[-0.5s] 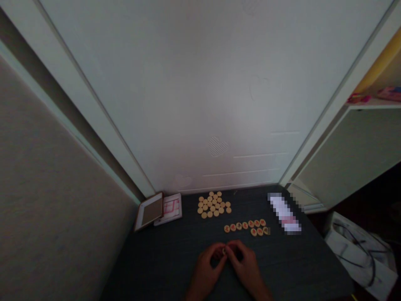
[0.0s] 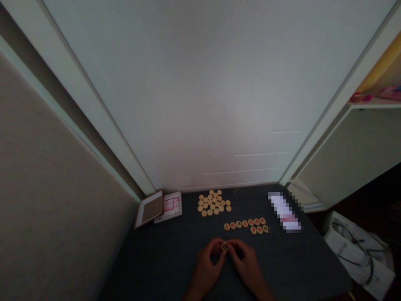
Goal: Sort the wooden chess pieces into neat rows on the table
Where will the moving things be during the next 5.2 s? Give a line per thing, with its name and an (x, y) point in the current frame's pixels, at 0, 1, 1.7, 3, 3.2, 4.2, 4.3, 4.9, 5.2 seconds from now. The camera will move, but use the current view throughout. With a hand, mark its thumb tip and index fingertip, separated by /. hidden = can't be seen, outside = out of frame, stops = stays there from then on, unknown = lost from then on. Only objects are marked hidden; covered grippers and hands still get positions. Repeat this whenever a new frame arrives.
round wooden chess piece with dark character: (224, 246) (224, 245) (224, 246) (246, 237) (246, 234) (247, 231) stops
left hand: (226, 249)/(226, 244) (224, 246)/(226, 244) (224, 247)/(225, 245) (225, 251)/(227, 253) (225, 251)/(226, 253) (226, 250)/(228, 248) (226, 249)/(230, 245) (235, 243)/(239, 228) (233, 241)/(238, 227)
right hand: (229, 246)/(225, 246) (225, 251)/(223, 243) (225, 255)/(221, 246) (250, 248)/(245, 238) (250, 246)/(245, 234) stops

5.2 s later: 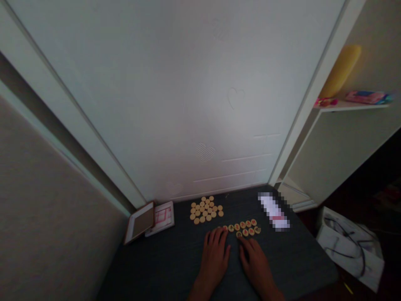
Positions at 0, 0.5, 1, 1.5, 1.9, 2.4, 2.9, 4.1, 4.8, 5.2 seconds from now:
round wooden chess piece with red character: (221, 213) (221, 213) (221, 213) (222, 213) (222, 212) (219, 235) (222, 253) stops
left hand: (226, 247)/(230, 232) (226, 246)/(231, 231) (218, 220)/(223, 214) (223, 215)/(223, 213) (224, 215)/(224, 212) (220, 238)/(223, 236) (223, 256)/(223, 254) (222, 250)/(222, 253) (221, 251)/(222, 251) (223, 255)/(223, 248)
right hand: (242, 248)/(238, 238) (243, 248)/(238, 238) (243, 248)/(239, 238) (243, 247)/(239, 239) (243, 247)/(239, 240) (242, 250)/(237, 242) (224, 260)/(221, 259) (224, 261)/(219, 250) (225, 260)/(218, 249) (225, 259)/(219, 247)

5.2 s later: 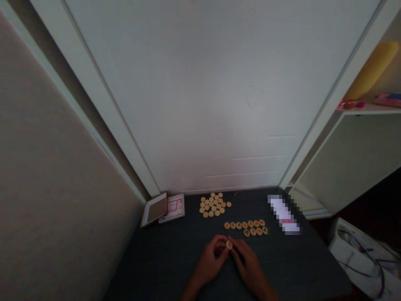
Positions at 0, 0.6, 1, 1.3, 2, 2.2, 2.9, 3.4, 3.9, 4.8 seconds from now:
right hand: (233, 252)/(227, 240) (233, 248)/(233, 247) (236, 247)/(232, 245) (234, 250)/(231, 243) (231, 253)/(229, 242) (232, 251)/(229, 241) (233, 248)/(232, 246) stops

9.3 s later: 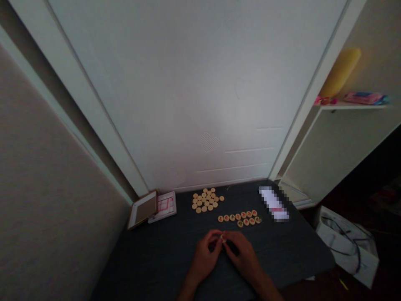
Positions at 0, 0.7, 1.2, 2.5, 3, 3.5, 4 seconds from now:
round wooden chess piece with red character: (223, 238) (227, 233) (233, 229) (234, 225) stops
round wooden chess piece with dark character: (222, 198) (222, 198) (222, 198) (222, 198) (216, 215) (224, 237) (223, 236)
left hand: (224, 239)/(225, 235) (224, 239)/(225, 237) (224, 239)/(225, 242) (224, 200)/(225, 198) (214, 213)/(216, 212) (224, 231)/(224, 231) (225, 235)/(223, 232)
right hand: (227, 245)/(222, 237) (230, 240)/(227, 235) (234, 236)/(232, 231) (242, 235)/(237, 231) (239, 235)/(236, 228) (229, 236)/(224, 233) (227, 242)/(223, 236)

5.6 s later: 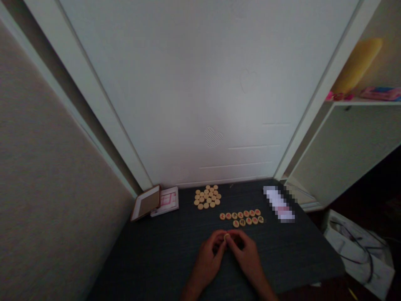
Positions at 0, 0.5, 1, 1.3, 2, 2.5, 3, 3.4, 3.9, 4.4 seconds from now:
round wooden chess piece with dark character: (227, 237) (226, 237) (225, 237) (225, 238) (230, 232) (229, 227) (230, 223) stops
left hand: (228, 240)/(230, 234) (229, 240)/(229, 234) (227, 239)/(228, 236) (223, 236)/(227, 236) (229, 238)/(231, 231) (228, 231)/(231, 225) (229, 227)/(233, 225) (228, 227)/(232, 225) (227, 226)/(229, 224) (229, 222)/(234, 217)
right hand: (228, 237)/(226, 235) (228, 239)/(226, 234) (227, 239)/(225, 235) (227, 240)/(224, 236) (240, 235)/(236, 228) (241, 236)/(235, 224) (242, 237)/(235, 225) (242, 237)/(236, 224) stops

